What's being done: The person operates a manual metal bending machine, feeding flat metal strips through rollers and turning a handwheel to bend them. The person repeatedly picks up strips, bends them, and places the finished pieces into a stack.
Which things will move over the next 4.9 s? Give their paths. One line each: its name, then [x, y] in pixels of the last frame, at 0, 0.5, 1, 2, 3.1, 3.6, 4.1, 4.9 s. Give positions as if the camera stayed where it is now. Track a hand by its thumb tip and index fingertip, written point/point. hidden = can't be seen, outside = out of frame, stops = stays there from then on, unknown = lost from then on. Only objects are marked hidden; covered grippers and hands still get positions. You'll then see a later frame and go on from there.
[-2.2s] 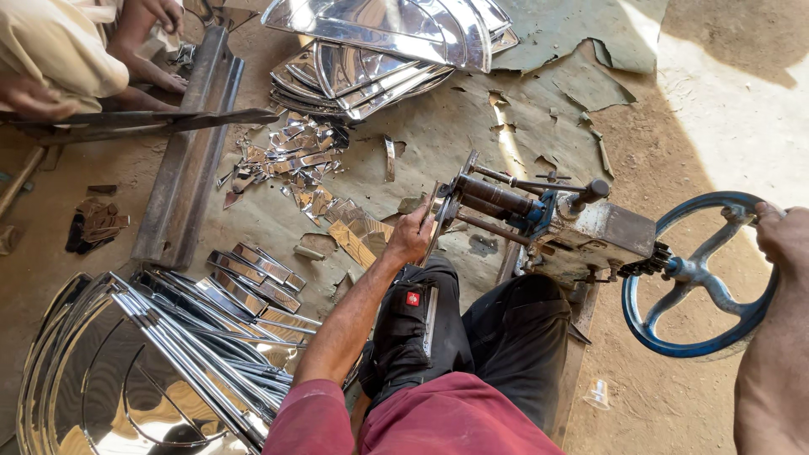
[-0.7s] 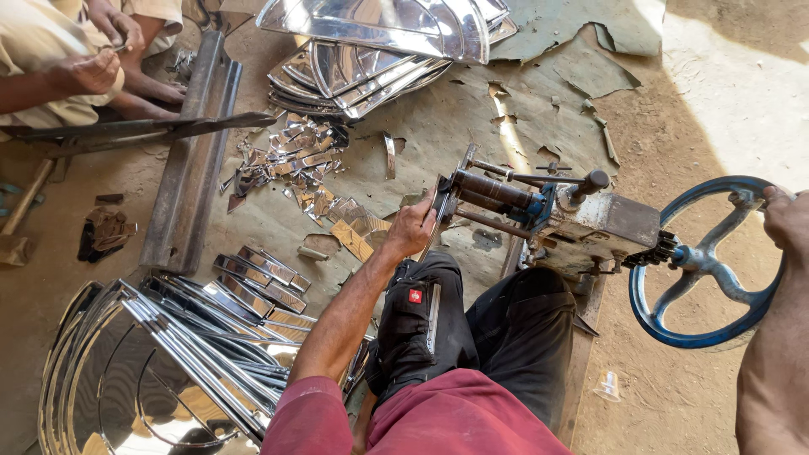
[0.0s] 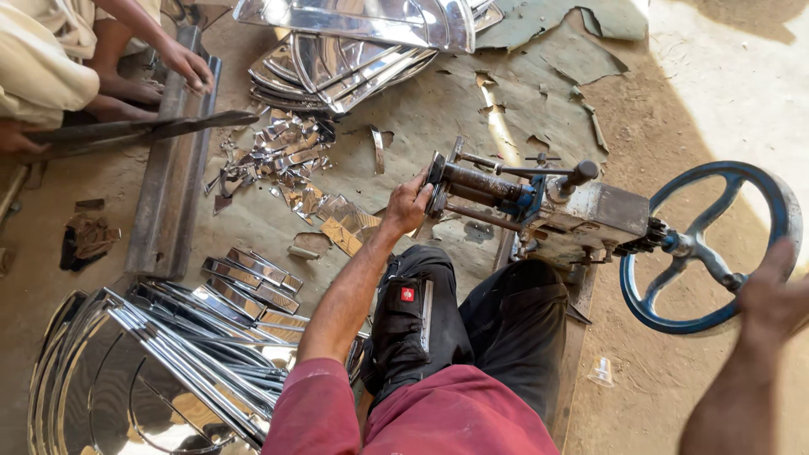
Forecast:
blue spoked handwheel: [708, 248] [706, 246] [709, 247] [679, 240] [679, 240] [690, 244] [699, 247] [706, 248]
screw lever with black knob: [551, 171] [551, 171] [551, 171] [566, 186] [591, 138] stops
shiny metal strip: [430, 187] [437, 170] [441, 150] [264, 267] stops
shiny metal strip: hidden hidden hidden hidden [357, 222] [412, 226] [416, 216] [420, 205]
left hand: [429, 185]/[431, 162] [435, 162]/[435, 167] [446, 136]/[440, 141] [270, 252]/[242, 255] [367, 218]/[354, 219] [412, 199]/[411, 181] [420, 192]/[418, 173] [421, 191]/[418, 164]
right hand: [765, 249]/[783, 261] [721, 303]/[734, 306] [777, 218]/[785, 233] [523, 206]/[528, 207] [569, 149]/[591, 155] unknown

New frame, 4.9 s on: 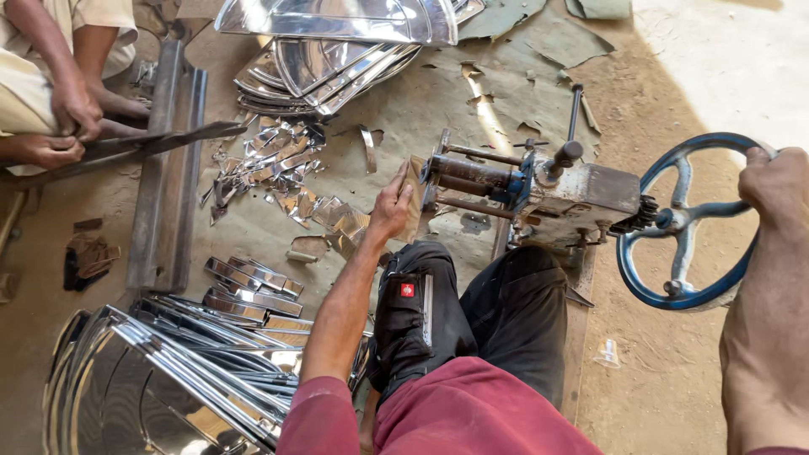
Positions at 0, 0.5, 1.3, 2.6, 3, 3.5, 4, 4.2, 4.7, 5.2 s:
blue spoked handwheel: [699, 221] [701, 220] [702, 222] [697, 232] [706, 232] [700, 227] [715, 226] [705, 223] [707, 224] [725, 241]
screw lever with black knob: [573, 124] [573, 124] [573, 124] [573, 124] [573, 124] [573, 124] [573, 124] [573, 124] [573, 124] [580, 183]
shiny metal strip: [410, 200] [420, 157] [426, 128] [407, 212] [416, 191] [417, 183] [426, 148] [428, 145] [403, 106] [400, 212]
left hand: [410, 185]/[405, 159] [421, 146]/[414, 129] [427, 109]/[427, 102] [413, 201]/[406, 174] [417, 176]/[407, 156] [419, 167]/[419, 185] [429, 128]/[426, 142] [430, 127]/[426, 142] [408, 89]/[405, 100] [400, 202]/[393, 178]
right hand: [755, 153]/[760, 178] [701, 287]/[738, 288] [650, 295]/[678, 303] [754, 144]/[765, 166] [734, 274]/[740, 276] [758, 148]/[766, 174] [745, 240]/[790, 251] [766, 137]/[784, 154] [655, 302]/[675, 308] [567, 216]/[601, 201]

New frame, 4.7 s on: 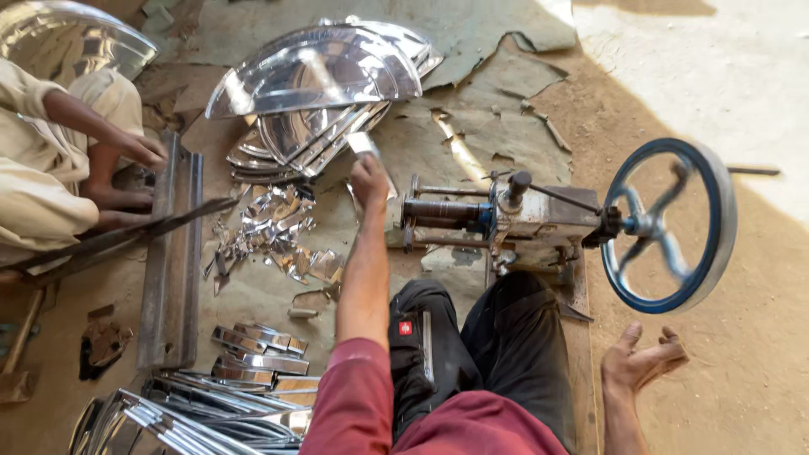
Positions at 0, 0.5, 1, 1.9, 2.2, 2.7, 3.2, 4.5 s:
blue spoked handwheel: [666, 226] [673, 243] [664, 232] [662, 225] [660, 223] [665, 225] [665, 225] [656, 227]
screw lever with black knob: [554, 195] [540, 207] [503, 206] [503, 206] [503, 206] [503, 206] [483, 176] [492, 180]
shiny metal strip: [370, 163] [382, 259] [390, 256] [396, 210] [395, 202] [372, 168] [389, 268] [396, 224]
left hand: [371, 148]/[372, 157] [380, 249]/[371, 228] [390, 241]/[384, 221] [394, 193]/[386, 183] [394, 191]/[395, 192] [364, 152]/[368, 158] [383, 257]/[376, 236] [391, 214]/[392, 214]
right hand: [639, 309]/[661, 312] [527, 241]/[558, 222] [664, 132]/[715, 122] [705, 155]/[729, 153] [720, 180]/[733, 182] [550, 293]/[580, 274] [467, 145]/[468, 126] [705, 163]/[718, 165]

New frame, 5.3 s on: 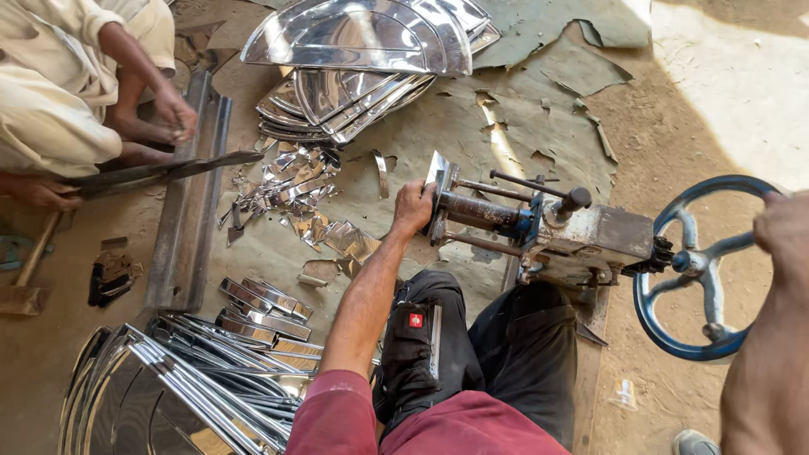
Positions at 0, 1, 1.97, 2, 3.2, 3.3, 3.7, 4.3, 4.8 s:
screw lever with black knob: [541, 188] [538, 191] [581, 167] stops
shiny metal strip: [436, 186] [349, 273] hidden hidden hidden hidden hidden hidden hidden
shiny metal strip: hidden hidden [439, 319] [435, 319] [419, 248] [408, 244] [503, 226] [414, 259] [417, 245]
left hand: [438, 175]/[434, 183] [372, 296]/[363, 280] [436, 316]/[433, 313] [437, 316]/[438, 318] [413, 243]/[411, 224] [402, 237]/[396, 222] [497, 230]/[495, 205] [409, 252]/[410, 229] [415, 239]/[415, 219]
right hand: [771, 196]/[773, 214] [477, 197]/[504, 185] [615, 179]/[639, 152] [610, 180]/[631, 153] [432, 229]/[436, 197] [460, 234]/[481, 199] [555, 250]/[626, 209] [636, 213]/[705, 161] [770, 204]/outside

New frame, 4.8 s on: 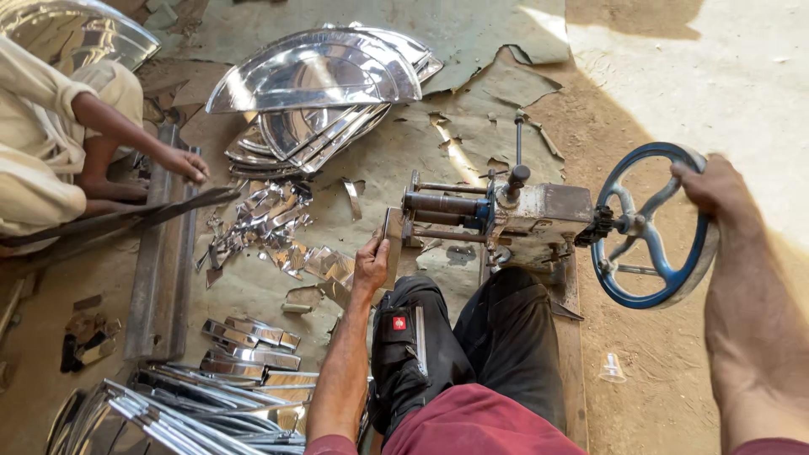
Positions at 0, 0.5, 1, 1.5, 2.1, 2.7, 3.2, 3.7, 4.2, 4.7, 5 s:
screw lever with black knob: [518, 148] [518, 148] [518, 148] [518, 148] [518, 148] [518, 148] [518, 148] [518, 148] [518, 148] [540, 172] [555, 186]
shiny metal strip: [391, 246] [393, 230] [394, 243] [394, 243] [395, 226] [396, 209] [399, 190] [403, 182] [372, 158] [385, 260] [387, 252]
left hand: [388, 239]/[385, 223] [390, 220]/[384, 203] [176, 350]/[160, 211] [423, 236]/[418, 193] [388, 224]/[385, 204] [396, 200]/[395, 205] [397, 179]/[397, 190] [401, 170]/[397, 178] [365, 149]/[366, 150] [380, 247]/[379, 228] [385, 241]/[383, 223]
right hand: [677, 156]/[717, 156] [677, 265]/[690, 267] [766, 192]/outside [590, 237]/[600, 197] [687, 176]/[698, 191] [706, 165]/[747, 154] [670, 282]/[686, 284] [693, 164]/[703, 185] [577, 269]/[606, 257] [505, 181]/[542, 180] [636, 151]/[688, 135]

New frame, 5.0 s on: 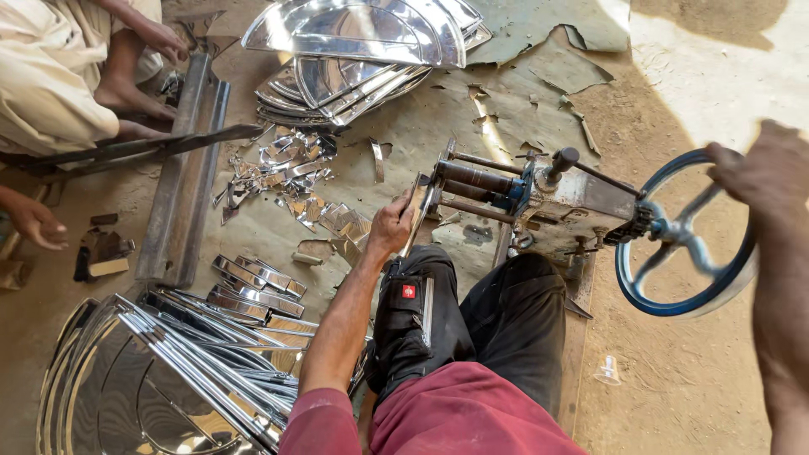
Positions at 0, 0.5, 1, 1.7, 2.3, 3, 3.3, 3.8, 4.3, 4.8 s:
screw lever with black knob: [599, 176] [599, 176] [599, 176] [599, 176] [599, 176] [564, 191] stops
shiny metal strip: [415, 215] [415, 211] [424, 184] [437, 145] [403, 117] [415, 220] [425, 201] [424, 196] [434, 166] [437, 143]
left hand: [412, 205]/[411, 186] [414, 201]/[411, 184] [422, 174]/[420, 179] [439, 133]/[434, 139] [397, 109]/[397, 117] [412, 209]/[412, 189] [417, 194]/[416, 176] [417, 189]/[420, 183] [429, 163]/[425, 163] [435, 133]/[430, 141]
right hand: [696, 152]/[758, 143] [735, 229]/[732, 248] [744, 165]/[755, 190] [755, 167]/[749, 180] [630, 325]/[660, 334] [570, 218]/[602, 214] [733, 166]/[763, 177] [745, 186]/[754, 197] [758, 191]/[802, 192] [674, 305]/[683, 306]

